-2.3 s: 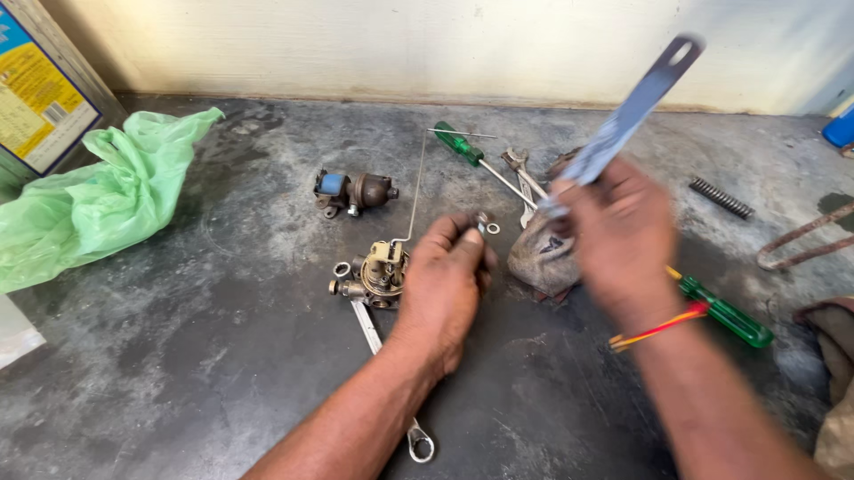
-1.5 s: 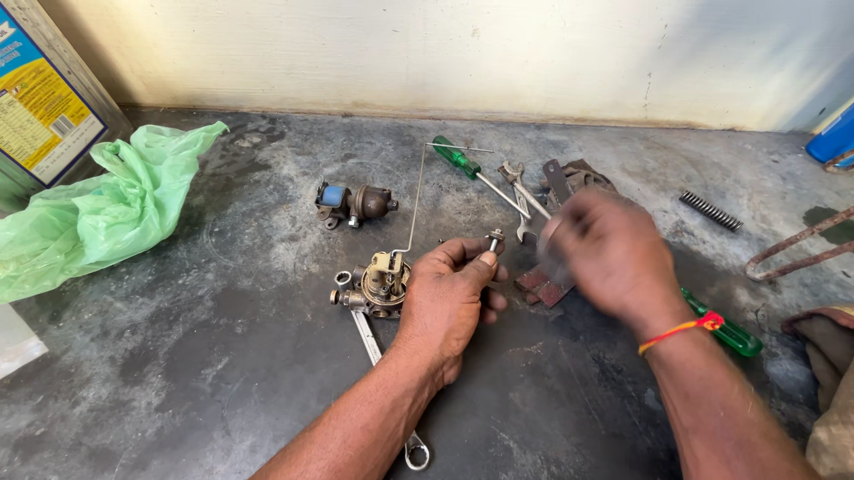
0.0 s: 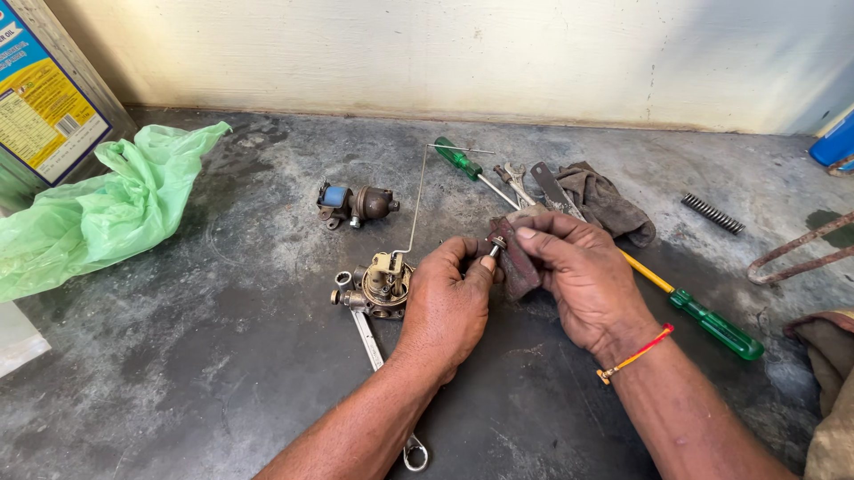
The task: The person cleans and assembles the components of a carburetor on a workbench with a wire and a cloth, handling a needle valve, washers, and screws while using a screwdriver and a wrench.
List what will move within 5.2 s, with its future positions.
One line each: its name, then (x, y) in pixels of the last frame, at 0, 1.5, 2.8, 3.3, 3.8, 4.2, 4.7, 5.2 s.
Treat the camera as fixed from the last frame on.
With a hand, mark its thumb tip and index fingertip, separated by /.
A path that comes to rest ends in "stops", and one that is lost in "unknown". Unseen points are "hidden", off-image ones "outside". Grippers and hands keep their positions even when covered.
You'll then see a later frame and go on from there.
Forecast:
small metal needle valve: (496, 245) (489, 283) (489, 284) (492, 283) hidden hidden hidden (494, 290)
folded reddish-brown sandpaper: (515, 260) (521, 281) (497, 262) (507, 298) (495, 269) (506, 298) (492, 267) (541, 271)
left hand: (491, 258)/(494, 257) (480, 287)/(474, 277) (478, 287)/(474, 273) (479, 289)/(471, 277) (478, 289)/(476, 277) (479, 292)/(472, 280) (481, 297)/(475, 285) (480, 298)/(477, 288)
right hand: (523, 236)/(516, 227) (507, 262)/(508, 255) (497, 265)/(507, 259) (500, 268)/(507, 264) (497, 265)/(502, 256) (497, 269)/(503, 262) (495, 260)/(498, 248) (531, 245)/(533, 242)

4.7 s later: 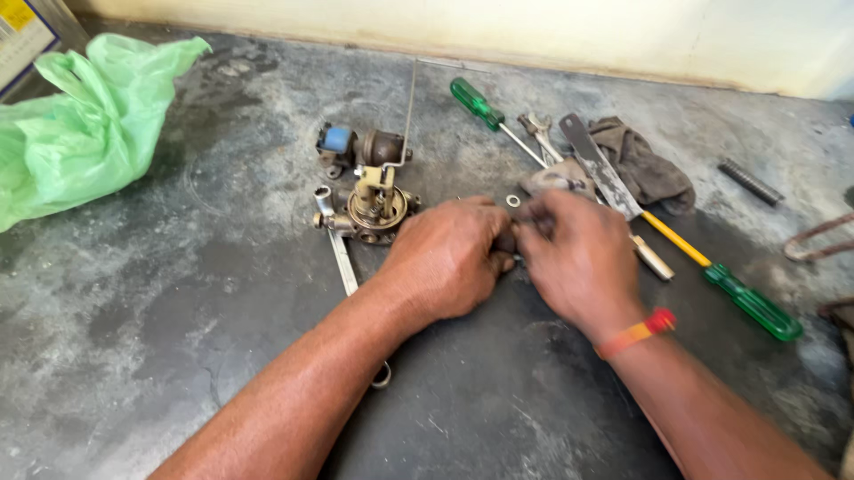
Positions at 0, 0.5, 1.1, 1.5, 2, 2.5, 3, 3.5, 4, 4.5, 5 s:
folded reddish-brown sandpaper: (524, 224) (577, 231) (533, 237) (526, 226) (526, 219) (527, 256) (519, 226) (528, 257) (551, 239) (527, 259) (531, 265)
right hand: (525, 216)/(529, 203) (565, 202)/(567, 199) (521, 226)/(530, 219) (521, 221)/(531, 213) (523, 225)/(531, 217) (523, 230)/(531, 226) (520, 220)/(527, 208) (522, 231)/(529, 223) (549, 209)/(550, 206) (521, 230)/(528, 225) (515, 232)/(522, 228)

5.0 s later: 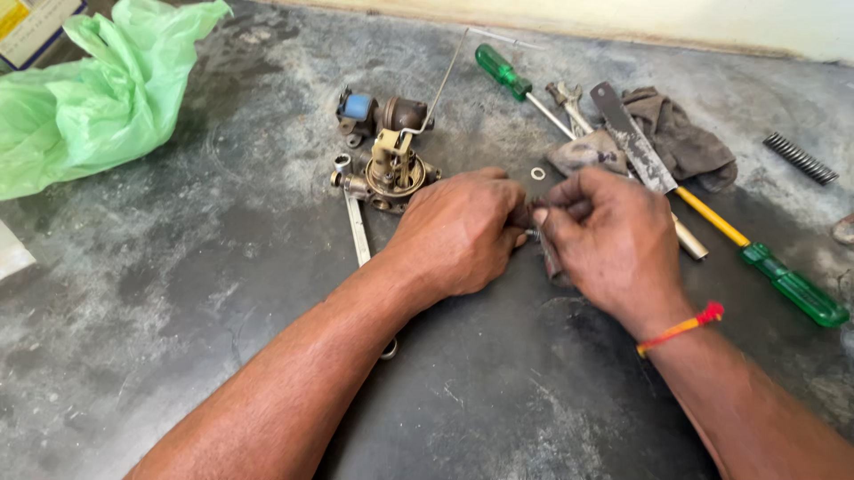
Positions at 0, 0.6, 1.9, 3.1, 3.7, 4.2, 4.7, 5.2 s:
folded reddish-brown sandpaper: (548, 245) (547, 243) (541, 234) (572, 207) (537, 240) (532, 223) (584, 199) (542, 244)
right hand: (533, 211)/(541, 208) (540, 211)/(550, 203) (532, 208)/(542, 201) (575, 174)/(572, 173) (530, 210)/(536, 210) (533, 197)/(539, 187) (578, 161)/(576, 162) (537, 207)/(543, 208)

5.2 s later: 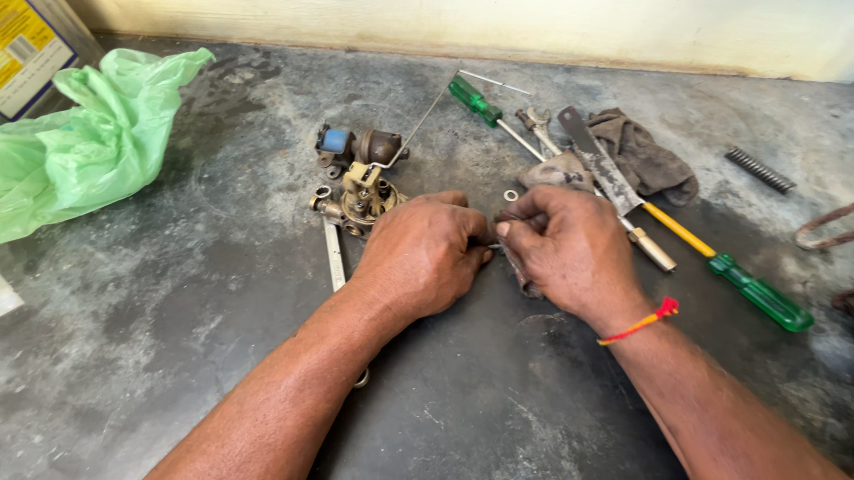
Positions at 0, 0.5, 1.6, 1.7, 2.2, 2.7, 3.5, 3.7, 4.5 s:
small metal needle valve: (495, 247) hidden (505, 205) (504, 206) (496, 210) (500, 218) (495, 227) (498, 228) (492, 210)
folded reddish-brown sandpaper: (516, 260) (500, 219) (535, 219) (535, 220) (526, 214) (529, 234) (517, 220) (517, 219) (535, 209)
left hand: (485, 256)/(485, 243) (486, 259)/(491, 246) (486, 212)/(493, 226) (489, 212)/(493, 227) (481, 214)/(485, 219) (490, 211)/(491, 220) (492, 216)/(480, 236) (492, 215)/(485, 232) (477, 219)/(482, 226)
right hand: (508, 225)/(515, 224) (499, 221)/(509, 214) (528, 189)/(523, 189) (527, 190)/(522, 190) (518, 203)/(511, 194) (521, 210)/(512, 202) (513, 217)/(506, 207) (509, 221)/(500, 210) (530, 204)/(520, 196)

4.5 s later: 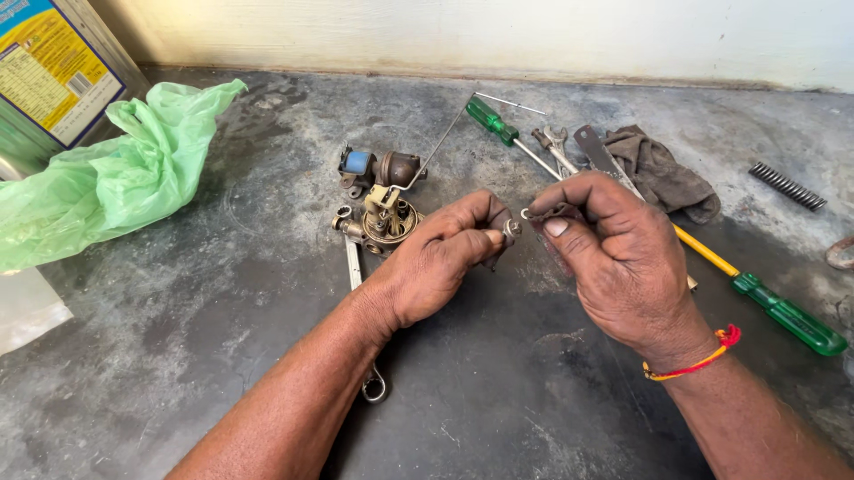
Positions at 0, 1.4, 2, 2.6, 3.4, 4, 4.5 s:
small metal needle valve: (511, 229) (516, 245) (521, 245) (517, 237) (522, 241) stops
folded reddish-brown sandpaper: (554, 229) (539, 238) (542, 236) (553, 221) (542, 237) stops
left hand: (496, 238)/(502, 245) (512, 232)/(508, 258) (512, 234)/(508, 260) (510, 231)/(514, 242) (518, 240)/(509, 246) stops
right hand: (549, 224)/(538, 216) (536, 233)/(527, 226) (535, 233)/(523, 232) (550, 222)/(541, 208) (536, 230)/(528, 224) (539, 230)/(528, 228) (535, 233)/(520, 228)

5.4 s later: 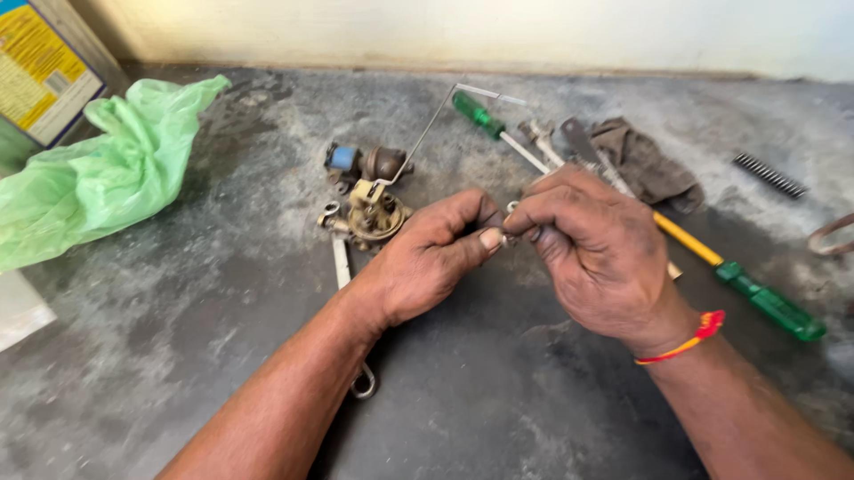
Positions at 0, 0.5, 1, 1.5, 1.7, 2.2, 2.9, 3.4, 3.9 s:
folded reddish-brown sandpaper: (527, 232) (540, 222) (543, 239) (532, 224) (532, 226) (528, 230) (530, 221) (547, 234) (531, 224)
right hand: (536, 231)/(511, 227) (535, 214)/(529, 202) (538, 219)/(530, 213) (524, 220)/(526, 213) (525, 223)/(528, 217) (527, 225)/(525, 218) (541, 220)/(533, 217) (542, 214)/(538, 200) (522, 224)/(523, 213)

